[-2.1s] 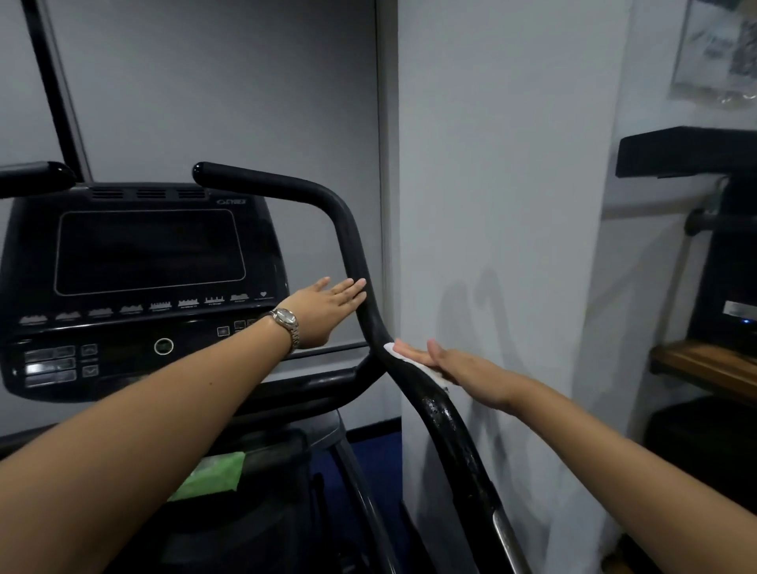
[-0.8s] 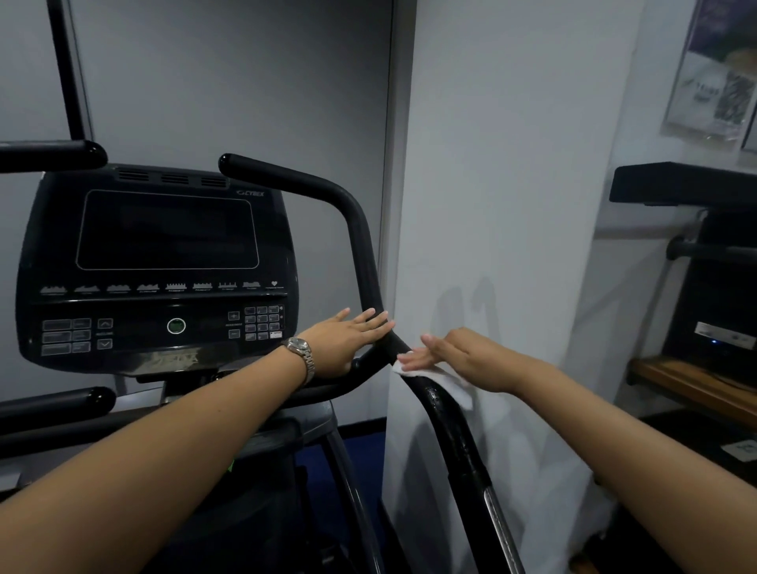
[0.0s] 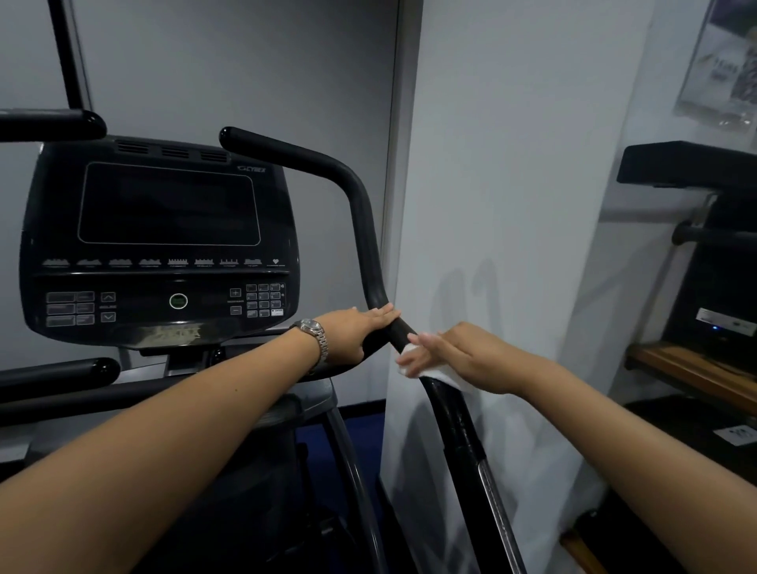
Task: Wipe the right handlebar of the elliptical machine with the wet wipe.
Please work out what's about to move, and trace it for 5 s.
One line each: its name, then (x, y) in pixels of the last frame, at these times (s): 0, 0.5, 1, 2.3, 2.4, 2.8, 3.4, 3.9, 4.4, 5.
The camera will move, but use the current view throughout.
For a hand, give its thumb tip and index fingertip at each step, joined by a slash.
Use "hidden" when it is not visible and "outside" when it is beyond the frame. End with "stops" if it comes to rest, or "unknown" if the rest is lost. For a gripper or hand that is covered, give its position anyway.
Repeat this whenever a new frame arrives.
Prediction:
white wet wipe: (433, 370) (442, 368) (448, 369) (438, 370) (443, 371) (431, 365) (441, 374) (448, 393) (454, 391) (463, 415)
left hand: (356, 341)/(400, 307) (355, 342)/(401, 308) (357, 341)/(402, 308) (360, 340)/(401, 308) (360, 340)/(401, 308) (362, 340)/(402, 307) (362, 340)/(403, 304) (368, 339)/(401, 302) (366, 348)/(392, 305) (427, 341)/(423, 320)
right hand: (420, 334)/(407, 375) (435, 332)/(408, 351) (446, 366)/(430, 349) (459, 366)/(441, 392) (465, 363)/(438, 377) (443, 375)/(416, 378) (460, 376)/(430, 388) (469, 400)/(438, 400) (474, 405)/(438, 410) (495, 418)/(458, 429)

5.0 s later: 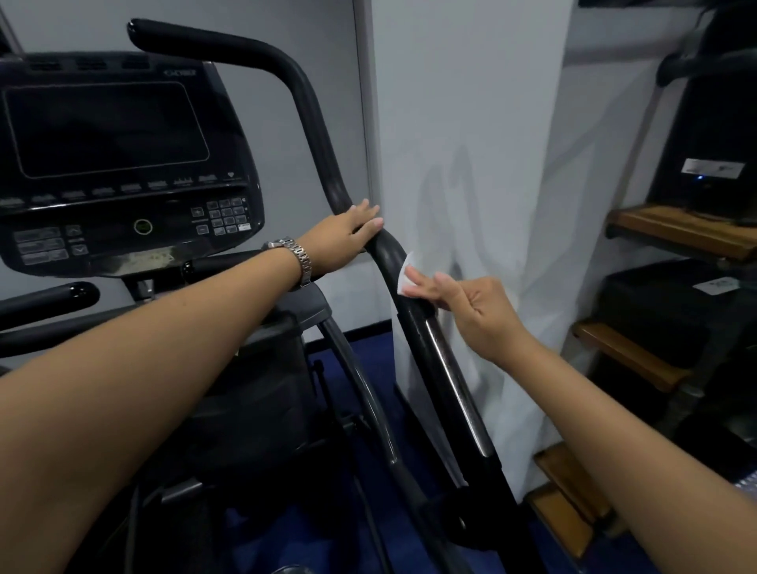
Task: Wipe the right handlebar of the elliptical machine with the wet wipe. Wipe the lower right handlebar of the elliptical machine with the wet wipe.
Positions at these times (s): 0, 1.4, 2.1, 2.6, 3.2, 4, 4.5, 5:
white wet wipe: (407, 278) (410, 283) (408, 302) (447, 311) (429, 344) (442, 349) (461, 369) (502, 326)
left hand: (378, 222)/(377, 205) (378, 222)/(379, 208) (376, 224)/(378, 220) (405, 237)/(407, 247) (403, 323)/(389, 323) (424, 362)/(423, 339) (443, 358)/(439, 331) (421, 289)/(419, 284)
right hand: (435, 275)/(406, 293) (433, 288)/(403, 301) (423, 322)/(399, 329) (464, 297)/(454, 271) (439, 320)/(445, 310) (463, 363)/(460, 336) (487, 345)/(470, 342) (511, 324)/(515, 309)

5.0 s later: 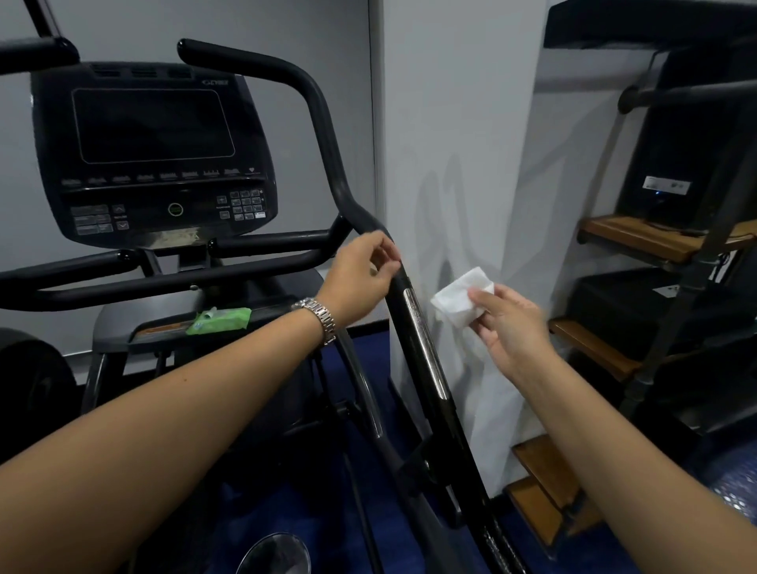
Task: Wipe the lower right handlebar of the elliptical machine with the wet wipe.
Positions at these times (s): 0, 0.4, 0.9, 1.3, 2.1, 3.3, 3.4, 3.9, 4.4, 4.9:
white wet wipe: (461, 297) (416, 323) (415, 298) (406, 295) (415, 329) (419, 322) (425, 342) (427, 335) (436, 369) (444, 369)
left hand: (398, 263)/(397, 259) (389, 260)/(405, 241) (384, 259)/(406, 239) (386, 260)/(406, 240) (383, 262)/(406, 243) (390, 261)/(405, 240) stops
right hand: (468, 295)/(473, 284) (429, 340)/(411, 318) (430, 312)/(412, 289) (424, 313)/(405, 288) (427, 365)/(401, 364) (428, 349)/(404, 329) (438, 363)/(413, 346) (444, 352)/(424, 331) (455, 389)/(435, 367) (460, 382)/(442, 357)

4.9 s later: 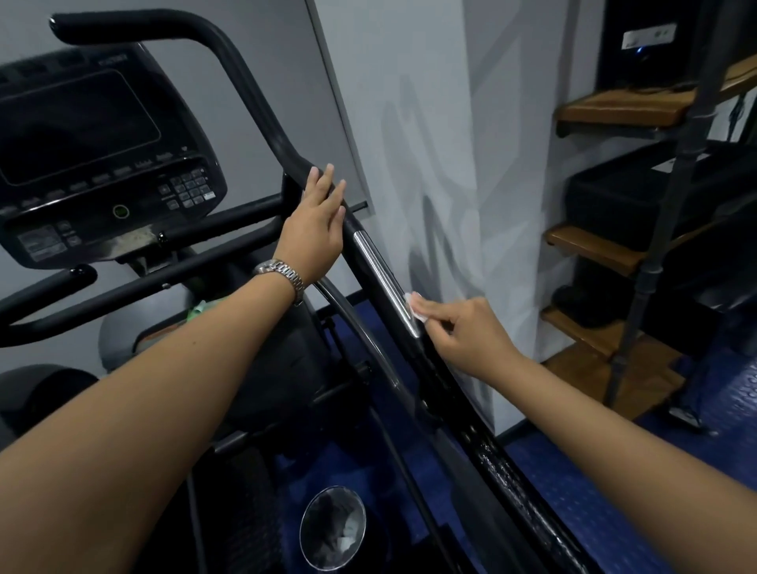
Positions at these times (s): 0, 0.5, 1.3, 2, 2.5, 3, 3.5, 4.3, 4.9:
white wet wipe: (414, 307) (405, 311) (405, 326) (411, 315) (427, 337) (416, 318) (427, 347) (444, 366) (442, 372)
left hand: (339, 205)/(341, 176) (339, 206)/(341, 178) (338, 206)/(342, 178) (354, 233)/(340, 192) (377, 276)/(360, 234) stops
right hand: (433, 317)/(409, 295) (423, 347)/(391, 337) (431, 344)/(402, 339) (436, 333)/(407, 311) (446, 347)/(420, 330) (432, 329)/(409, 314) (453, 354)/(419, 335) (459, 369)/(434, 348) (468, 384)/(433, 357)

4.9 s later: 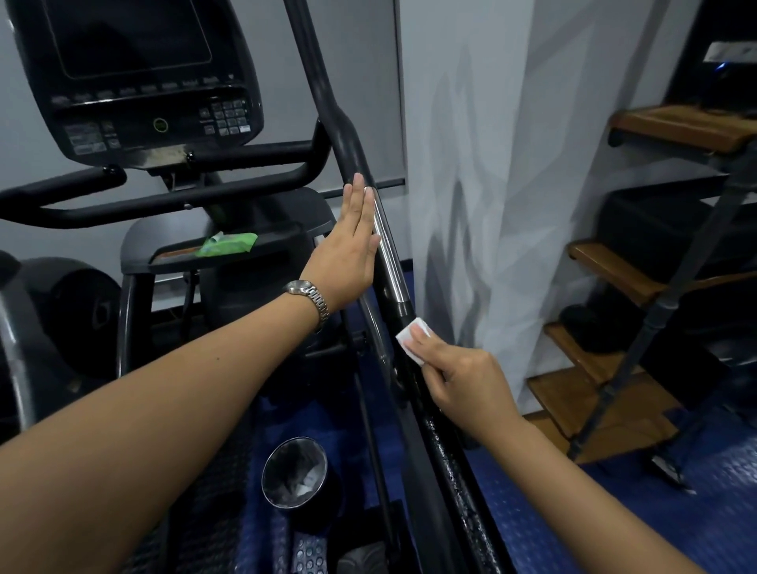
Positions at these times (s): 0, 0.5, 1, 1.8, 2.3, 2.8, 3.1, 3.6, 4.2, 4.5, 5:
white wet wipe: (413, 338) (395, 343) (395, 332) (410, 341) (409, 329) (427, 351) (426, 360) (426, 355) (422, 368) (410, 373) (405, 367)
left hand: (372, 234)/(368, 186) (373, 234)/(365, 185) (372, 234)/(363, 187) (374, 234)/(365, 187) (373, 236)/(365, 187) (402, 287)/(396, 236) stops
right hand: (434, 356)/(408, 323) (393, 375)/(376, 377) (395, 362)/(380, 363) (414, 349)/(406, 340) (408, 339)/(410, 325) (427, 353)/(423, 344) (425, 365)/(423, 353) (423, 360)/(423, 348) (424, 373)/(418, 363) (412, 380)/(405, 374) (404, 377)/(397, 369)

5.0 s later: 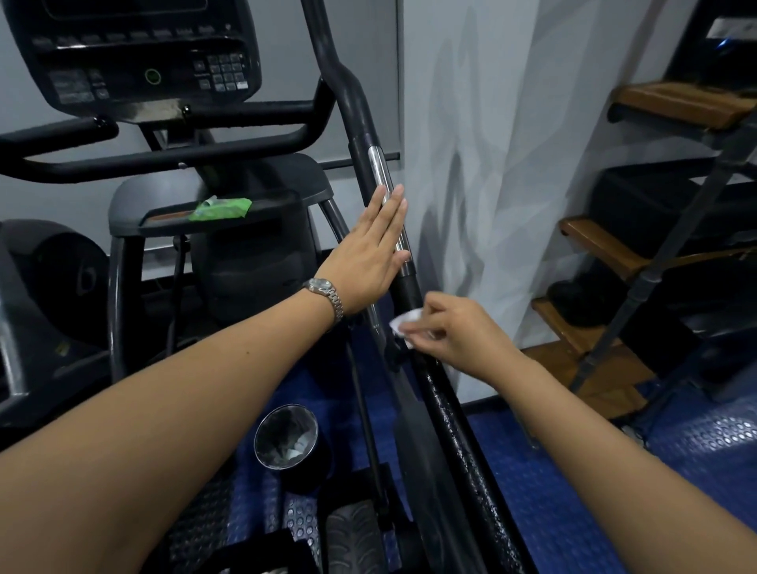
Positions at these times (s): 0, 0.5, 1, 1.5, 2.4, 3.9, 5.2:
white wet wipe: (406, 324) (408, 344) (425, 340) (431, 356) (440, 397) (438, 396) (438, 391)
left hand: (408, 248)/(399, 200) (401, 248)/(403, 201) (402, 248)/(402, 203) (404, 247)/(401, 204) (405, 284)/(411, 240) (408, 291)/(409, 241) (419, 263)/(368, 214)
right hand: (405, 334)/(398, 326) (405, 365)/(402, 361) (424, 349)/(425, 334) (434, 364)/(433, 355) (448, 395)/(423, 407) (441, 399)/(420, 421) (446, 377)/(417, 403)

